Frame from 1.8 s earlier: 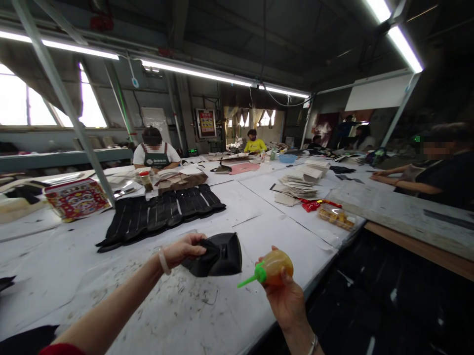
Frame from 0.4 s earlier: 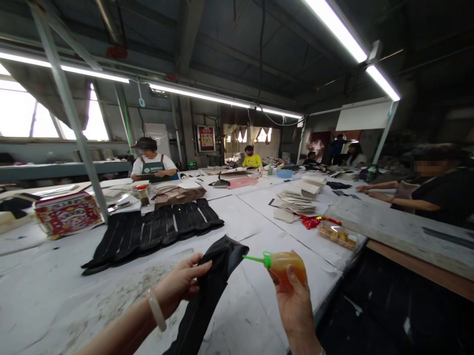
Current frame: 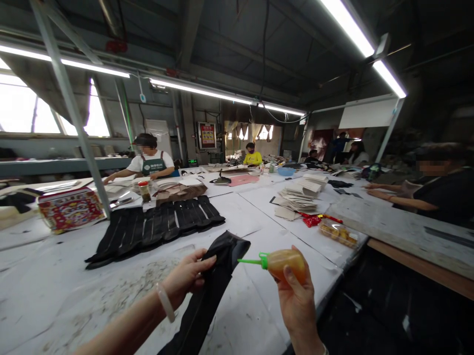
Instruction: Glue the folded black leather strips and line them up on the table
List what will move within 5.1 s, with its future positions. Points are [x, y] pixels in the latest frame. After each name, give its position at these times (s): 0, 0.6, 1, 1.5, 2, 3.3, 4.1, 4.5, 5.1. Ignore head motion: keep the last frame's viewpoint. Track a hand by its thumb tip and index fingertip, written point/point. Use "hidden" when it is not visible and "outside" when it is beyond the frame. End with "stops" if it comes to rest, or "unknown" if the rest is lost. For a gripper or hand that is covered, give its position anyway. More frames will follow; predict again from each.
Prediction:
amber glue bottle with green nozzle: [284, 264] [274, 278] [271, 294] [271, 279] stops
black leather strip with zipper: [207, 291] [191, 305] [174, 303] [185, 328] [199, 332] [206, 312] [206, 303] [199, 317] [196, 324]
left hand: [221, 255]/[211, 261] [210, 260]/[207, 256] [183, 245]/[178, 244] [176, 269]/[172, 267] [190, 282]/[193, 287] [224, 334]/[226, 327] [230, 334]/[226, 324] [220, 347]/[218, 338] outside
right hand: [288, 264]/[295, 248] [284, 265]/[273, 266] [273, 289]/[265, 284] [270, 290]/[278, 279] [201, 344]/[204, 315] [239, 336]/[238, 346] [241, 338]/[231, 327] outside [205, 353]/[212, 338]

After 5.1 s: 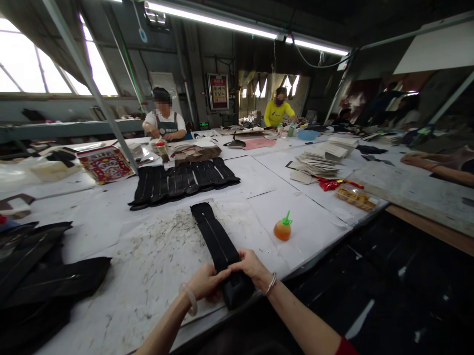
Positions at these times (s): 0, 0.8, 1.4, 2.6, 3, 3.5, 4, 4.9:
amber glue bottle with green nozzle: [282, 230] [282, 230] [276, 228] [251, 227] [245, 228] [242, 224] [244, 223] [265, 228]
black leather strip with zipper: [220, 250] [218, 255] [215, 259] [210, 264] [211, 262] [212, 263] [212, 263] [214, 257]
left hand: [231, 272]/[223, 284] [227, 279]/[232, 263] [222, 281]/[227, 268] [209, 268]/[219, 260] [209, 268]/[217, 259] [211, 268]/[218, 260] [211, 267]/[219, 259] [211, 257]/[218, 249]
right hand: [228, 268]/[232, 260] [274, 241]/[281, 234] [274, 231]/[279, 224] [250, 232]/[253, 211] [243, 240]/[244, 213] [242, 236]/[238, 211] [248, 229]/[242, 209] [269, 232]/[262, 214]

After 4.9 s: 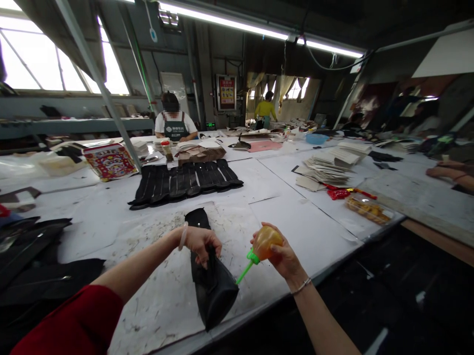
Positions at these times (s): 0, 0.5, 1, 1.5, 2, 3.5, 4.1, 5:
amber glue bottle with green nozzle: [267, 243] [276, 246] [286, 242] [291, 243] [292, 246] [309, 230] [304, 231] [287, 240]
black leather strip with zipper: [209, 269] [212, 262] [215, 255] [220, 249] [222, 243] [219, 234] [214, 240] [209, 245]
left hand: [205, 269]/[215, 260] [210, 260]/[217, 252] [216, 252]/[220, 245] [219, 245]/[222, 239] [221, 238]/[224, 232] [235, 212]/[225, 210] [238, 210]/[226, 209] [238, 206]/[231, 206]
right hand: [270, 247]/[264, 225] [283, 246]/[277, 230] [292, 243]/[290, 227] [296, 243]/[296, 227] [298, 247]/[298, 229] [315, 228]/[319, 220] [307, 230]/[319, 222] [297, 229]/[283, 231]

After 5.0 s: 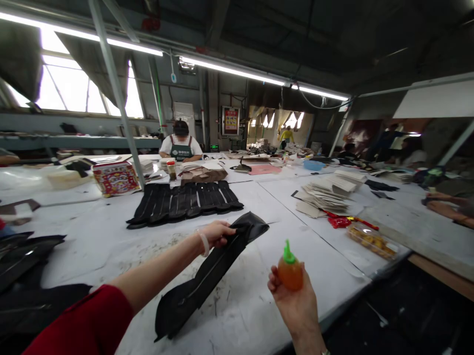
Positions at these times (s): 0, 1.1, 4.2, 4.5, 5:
amber glue bottle with green nozzle: [290, 272] [312, 278] stops
black leather strip with zipper: [207, 274] [223, 274] [245, 195] stops
black leather strip with zipper: hidden hidden outside [64, 284] [211, 308]
left hand: [240, 231]/[232, 231] [221, 281]/[221, 272] outside [82, 262]/[67, 263] [213, 302]/[223, 309]
right hand: [300, 261]/[286, 262] [307, 282]/[323, 280] [210, 267]/[211, 267] [191, 304]/[194, 288] [222, 323]/[231, 291]

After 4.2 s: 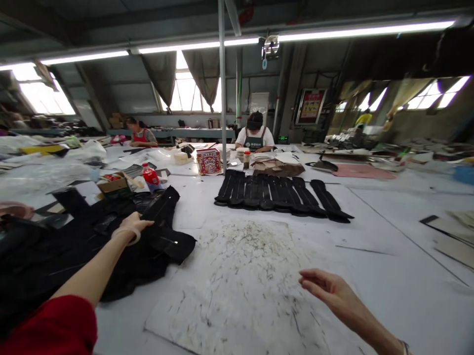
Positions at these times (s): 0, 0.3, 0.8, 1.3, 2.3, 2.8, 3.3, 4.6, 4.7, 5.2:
black leather strip with zipper: [152, 217] [191, 237] [297, 325] [302, 312] [307, 302] [304, 310] [300, 316] [290, 319] [290, 319] [297, 329]
left hand: [157, 221]/[146, 218] [201, 226]/[192, 222] [297, 317]/[310, 334] [301, 316]/[321, 341] [331, 344]/[336, 337] [322, 345]/[322, 346] [318, 341]/[328, 353] outside/[305, 349] outside/[304, 349] [303, 352]/[305, 336]
right hand: [301, 280]/[296, 277] [286, 314]/[281, 293] outside/[322, 319] outside outside outside [313, 352]/[318, 324] outside outside outside

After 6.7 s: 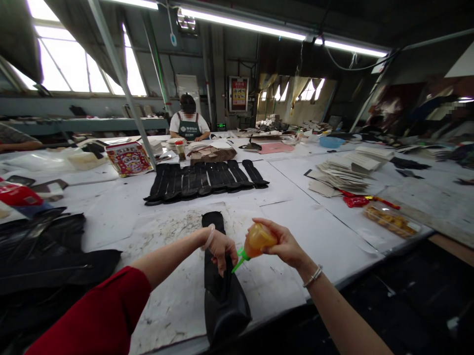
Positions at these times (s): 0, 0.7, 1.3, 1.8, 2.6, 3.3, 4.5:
amber glue bottle with green nozzle: [259, 240] [264, 238] [280, 244] [291, 248] [316, 246] [327, 252] [337, 230]
black leather strip with zipper: [223, 276] [223, 275] [223, 273] [224, 268] [233, 250] [237, 241] [231, 232]
left hand: [222, 283]/[227, 274] [222, 277]/[228, 272] [222, 270]/[229, 263] [222, 260]/[227, 254] [233, 244]/[235, 240] [239, 234]/[240, 231] [244, 210]/[233, 209]
right hand: [261, 252]/[254, 221] [267, 246]/[258, 219] [284, 249]/[271, 222] [293, 251]/[282, 228] [317, 246]/[309, 228] [325, 252]/[321, 231] [336, 230]/[328, 219]

